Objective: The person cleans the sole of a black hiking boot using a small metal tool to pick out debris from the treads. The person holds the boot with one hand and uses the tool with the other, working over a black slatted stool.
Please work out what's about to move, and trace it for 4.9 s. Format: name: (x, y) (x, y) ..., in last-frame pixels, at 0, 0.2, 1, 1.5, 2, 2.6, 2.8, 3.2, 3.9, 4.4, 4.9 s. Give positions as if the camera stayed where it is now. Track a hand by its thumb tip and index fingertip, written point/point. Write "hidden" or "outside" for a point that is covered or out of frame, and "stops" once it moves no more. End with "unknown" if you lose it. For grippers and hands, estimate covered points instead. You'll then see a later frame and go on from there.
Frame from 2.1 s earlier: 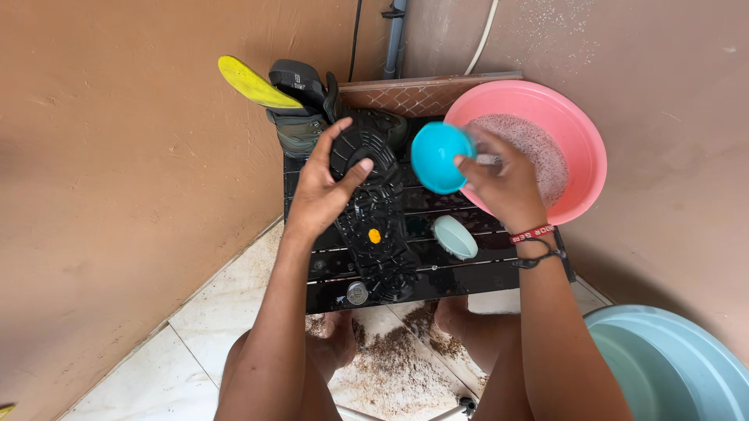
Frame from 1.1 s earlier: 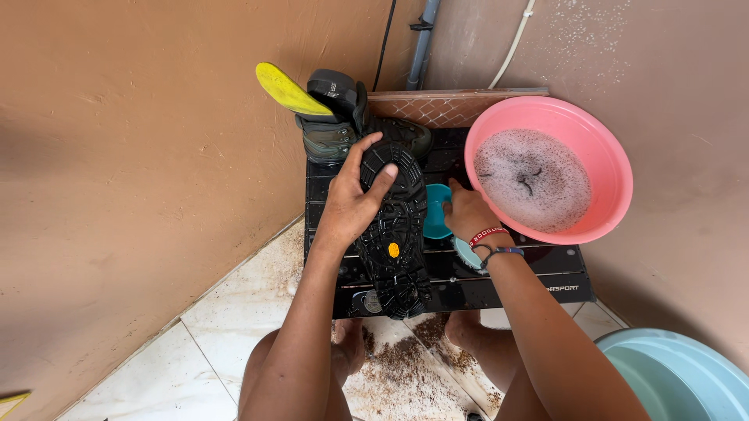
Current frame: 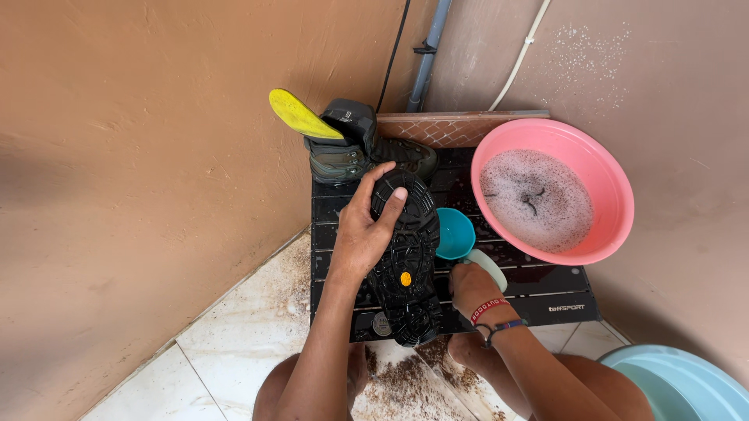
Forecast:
black hiking boot with yellow sole logo: (406, 257) (406, 261) (416, 262) (426, 265) (425, 264) (399, 253) (387, 256) (388, 255) stops
small thin metal pick: hidden hidden (468, 221) (458, 216) (455, 212) (456, 248) hidden hidden hidden hidden hidden
left hand: (402, 186)/(395, 157) (411, 200)/(396, 165) (394, 190)/(400, 163) (420, 199)/(404, 172) (409, 203)/(417, 168) (376, 195)/(363, 170) (370, 191)/(358, 166) (370, 191)/(360, 164) (378, 193)/(369, 165) (379, 192)/(370, 164) (381, 197)/(371, 170)
right hand: (456, 296)/(459, 284) (458, 296)/(456, 288) (471, 231)/(472, 216) (463, 212)/(456, 206) (457, 221)/(459, 208) (462, 252)/(457, 247) (444, 286)/(440, 280) (439, 281)/(431, 279) (438, 278)/(436, 274) (441, 288)/(437, 288) (439, 281)/(436, 284)

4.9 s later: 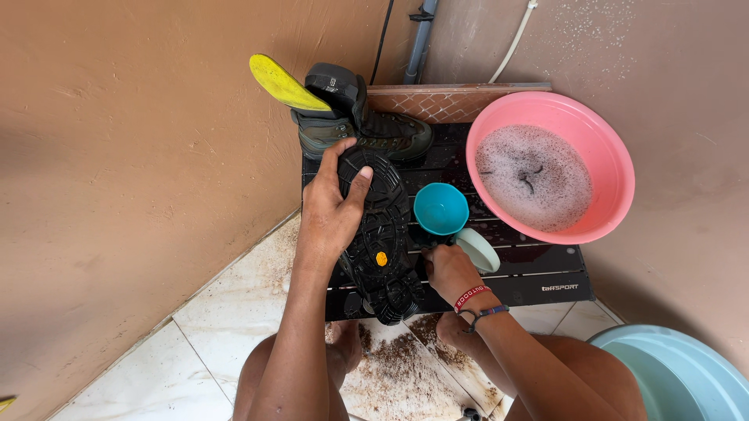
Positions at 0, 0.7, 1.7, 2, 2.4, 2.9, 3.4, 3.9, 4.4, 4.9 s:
black hiking boot with yellow sole logo: (378, 235) (382, 236) (384, 238) (385, 239) (388, 240) (390, 239) (394, 241) (395, 254) stops
small thin metal pick: hidden (436, 250) (429, 238) (433, 235) (439, 231) (447, 225) (447, 213) (446, 200) (427, 217) (430, 217)
left hand: (365, 172)/(355, 144) (371, 174)/(363, 143) (376, 172)/(367, 142) (374, 167)/(365, 140) (378, 172)/(369, 143) (380, 174)/(371, 146) (384, 170)/(380, 142) (380, 190)/(391, 166) (388, 191)/(412, 173) (405, 193)/(403, 174)
right hand: (430, 261)/(427, 264) (427, 236)/(423, 240) (424, 234)/(431, 256) (419, 229)/(418, 240) (435, 216)/(425, 227) (450, 221)/(421, 213) (469, 191)/(455, 216) (450, 210)/(445, 203) (435, 222)/(435, 216) (437, 226)/(431, 221)

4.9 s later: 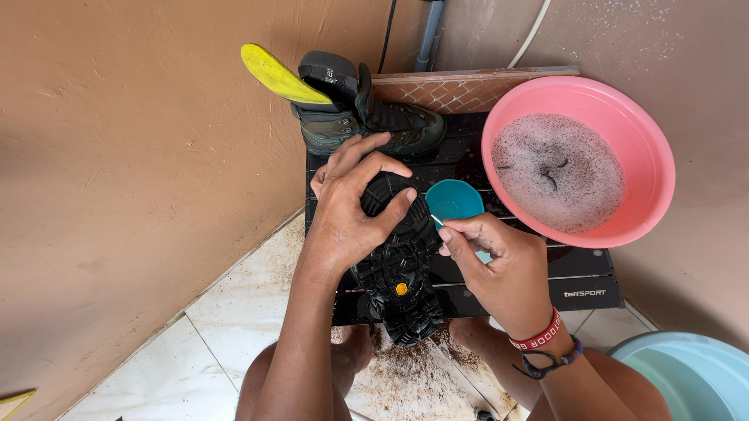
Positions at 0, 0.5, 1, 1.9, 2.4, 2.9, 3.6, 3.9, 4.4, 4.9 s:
black hiking boot with yellow sole logo: (397, 258) (408, 263) (411, 264) (408, 264) (411, 264) (417, 265) (410, 262) stops
small thin metal pick: (439, 221) (455, 219) (450, 220) (452, 218) (452, 209) (459, 203) (449, 210) (456, 205) (447, 206) (450, 212)
left hand: (411, 195)/(409, 174) (428, 197)/(443, 182) (431, 196)/(443, 184) (432, 195)/(442, 183) (429, 186)/(447, 185) (435, 183)/(457, 183) (416, 180)/(439, 177) (417, 180)/(441, 177) (417, 179)/(441, 176) (414, 174)/(435, 171)
right hand: (447, 231)/(440, 226) (455, 218)/(448, 213) (456, 217)/(449, 222) (452, 210)/(448, 225) (449, 208)/(444, 214) (452, 206)/(440, 200) (449, 208)/(448, 207) (451, 207)/(448, 214) (454, 202)/(452, 203) (454, 213)/(453, 218)

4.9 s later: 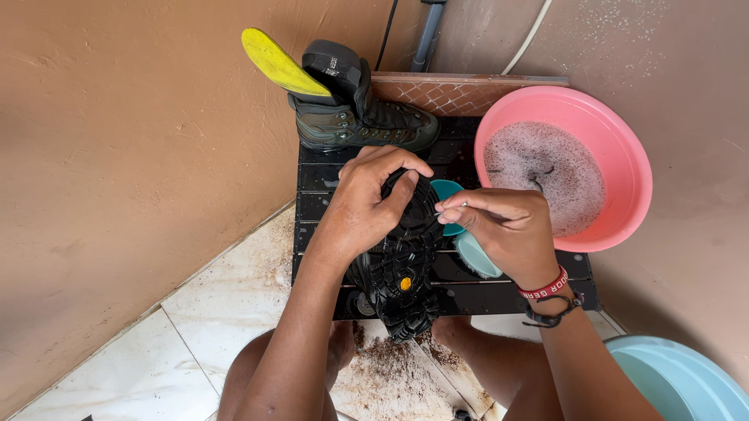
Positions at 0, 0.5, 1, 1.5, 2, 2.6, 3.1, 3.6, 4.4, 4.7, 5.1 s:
small thin metal pick: (445, 210) (444, 208) (447, 207) (449, 208) (450, 207) (444, 210) (435, 216) (418, 220) (411, 232) (421, 230) (433, 225)
left hand: (411, 171)/(432, 169) (423, 175)/(444, 175) (424, 176)/(443, 175) (426, 175)/(445, 177) (424, 173)/(443, 175) (414, 168)/(434, 167) (400, 164)/(422, 161) (398, 164)/(423, 161) (406, 168)/(428, 168) (410, 173)/(433, 174) (415, 176)/(438, 177)
right hand: (448, 211)/(447, 217) (442, 207)/(434, 209) (443, 209)/(441, 210) (446, 208)/(437, 204) (444, 207)/(442, 211) (440, 207)/(437, 206) (435, 224)/(438, 214) (432, 222)/(423, 215) (424, 238)/(415, 243) (433, 230)/(423, 234) (439, 224)/(430, 223)

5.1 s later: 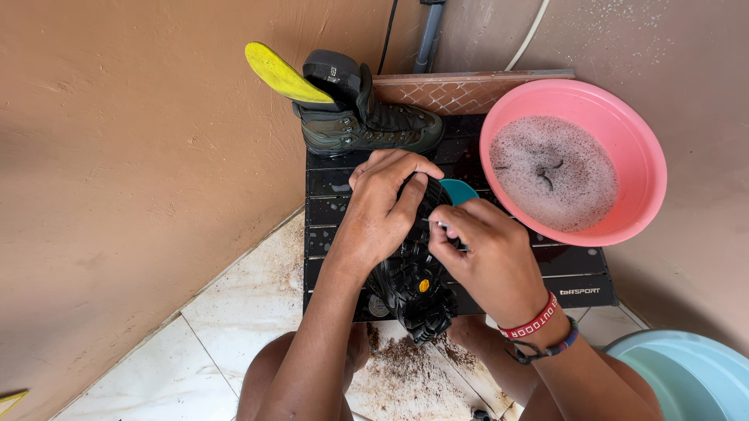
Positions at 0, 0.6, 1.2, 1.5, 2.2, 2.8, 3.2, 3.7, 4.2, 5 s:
small thin metal pick: (439, 225) (424, 228) (428, 234) (430, 236) (430, 240) (444, 235) (443, 232) (445, 230) (430, 238) (427, 234)
left hand: (419, 176)/(442, 176) (417, 178)/(444, 177) (416, 177)/(442, 178) (416, 177)/(444, 175) (414, 176)/(442, 176) (417, 177)/(445, 177) (415, 176)/(444, 176) (415, 177)/(443, 176) (407, 172)/(435, 169) (388, 166)/(418, 161)
right hand: (445, 223)/(436, 223) (442, 224)/(431, 233) (443, 228)/(435, 237) (444, 232)/(431, 235) (440, 240)/(431, 242) (446, 233)/(434, 232) (449, 229)/(438, 232) (447, 229)/(439, 230) (440, 234)/(431, 239) (429, 231)/(422, 232)

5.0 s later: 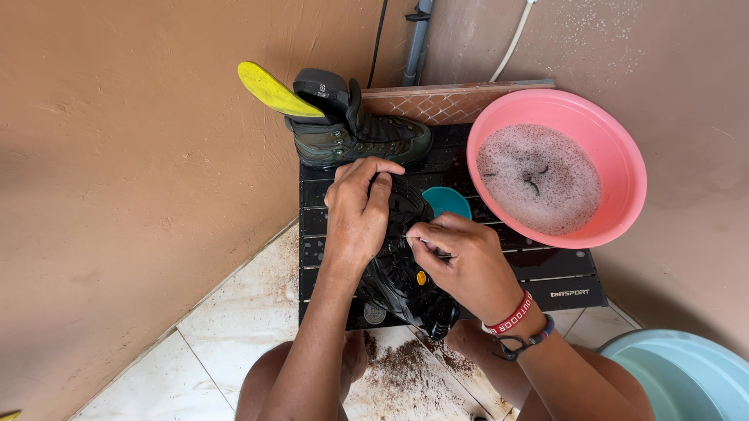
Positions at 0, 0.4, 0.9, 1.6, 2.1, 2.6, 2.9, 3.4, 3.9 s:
small thin metal pick: (417, 240) (418, 240) (424, 233) (433, 236) (426, 240) (422, 248) (421, 242) (436, 227) (431, 234)
right hand: (418, 237)/(411, 238) (416, 238)/(409, 240) (423, 235)/(420, 239) (424, 237)/(420, 240) (420, 243)/(418, 246) (417, 246)/(411, 250) (416, 243)/(410, 243) (433, 224)/(431, 232) (426, 232)/(422, 234)

